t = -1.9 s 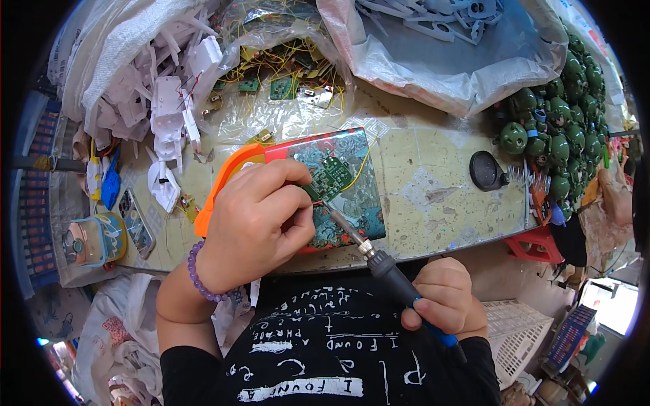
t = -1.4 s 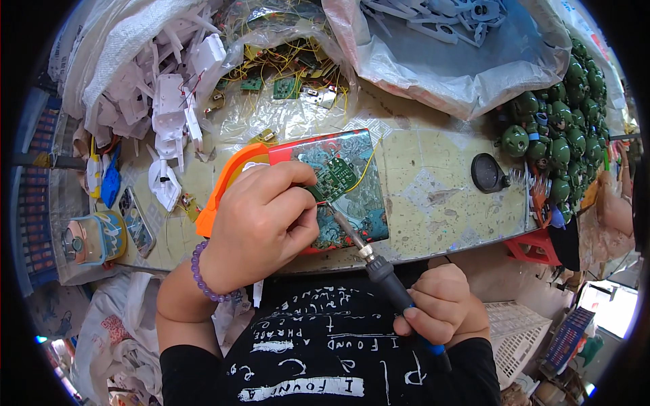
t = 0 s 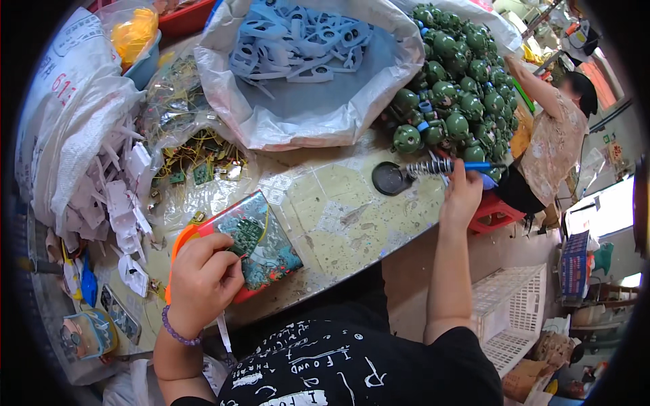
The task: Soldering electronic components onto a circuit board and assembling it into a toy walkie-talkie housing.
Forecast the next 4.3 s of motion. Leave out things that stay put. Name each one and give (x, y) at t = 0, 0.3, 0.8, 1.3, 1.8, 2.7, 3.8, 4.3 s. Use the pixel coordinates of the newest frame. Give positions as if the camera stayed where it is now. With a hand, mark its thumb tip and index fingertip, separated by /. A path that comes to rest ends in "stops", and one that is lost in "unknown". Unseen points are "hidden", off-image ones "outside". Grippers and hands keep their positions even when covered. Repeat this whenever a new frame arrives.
soldering iron with blue and grey handle: (452, 166) (438, 169) stops
green circuit board with yellow wires: (245, 235) (247, 235) (247, 237) (244, 231) (182, 231) (181, 251) hidden hidden
white housing half with round speaker: hidden hidden hidden (305, 102) (240, 237) (217, 254) stops
left hand: (233, 264)/(230, 260) (236, 266)/(234, 260) (239, 265)/(228, 245) (242, 247)/(230, 206) (178, 250)/(170, 209) (190, 269)/(174, 228) (185, 249)/(180, 242) (194, 254)/(190, 246)
right hand: (460, 161)/(456, 168) (327, 127)/(328, 124) (300, 88)/(297, 78) (296, 86)/(290, 57) (230, 221)/(233, 199) (178, 222)/(179, 219) (198, 236)/(195, 225) (205, 237)/(201, 230)

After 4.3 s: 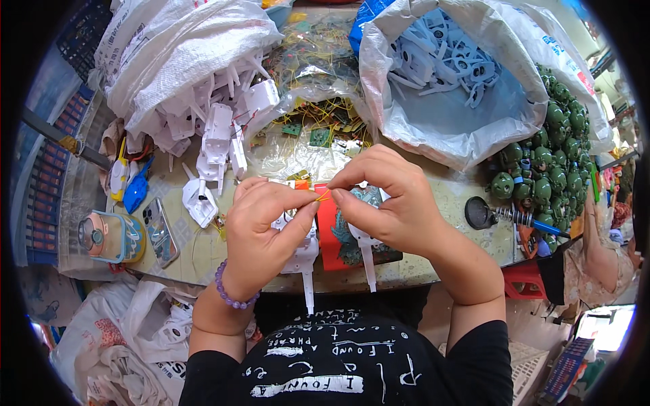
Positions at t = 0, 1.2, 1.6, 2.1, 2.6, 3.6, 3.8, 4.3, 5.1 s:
soldering iron with blue and grey handle: (526, 220) hidden hidden (539, 230) (457, 304) (417, 286) (417, 286) (422, 292) (459, 270)
white housing half with round speaker: (365, 223) (362, 236) stops
left hand: (312, 209)/(312, 200) (335, 237)/(337, 231) (334, 233)/(336, 228) (338, 231)/(338, 229) (344, 233)/(343, 234) (344, 236)/(344, 236) (345, 236)/(345, 237) (345, 236)/(346, 236) (343, 241)/(347, 232)
right hand: (339, 198)/(338, 189) (378, 222)/(377, 213) (501, 238)/(508, 231) (557, 231)/(551, 232) (484, 346)/(488, 323) (414, 334)/(436, 315) (415, 333)/(435, 316) (424, 335)/(442, 320) (476, 309)/(482, 293)

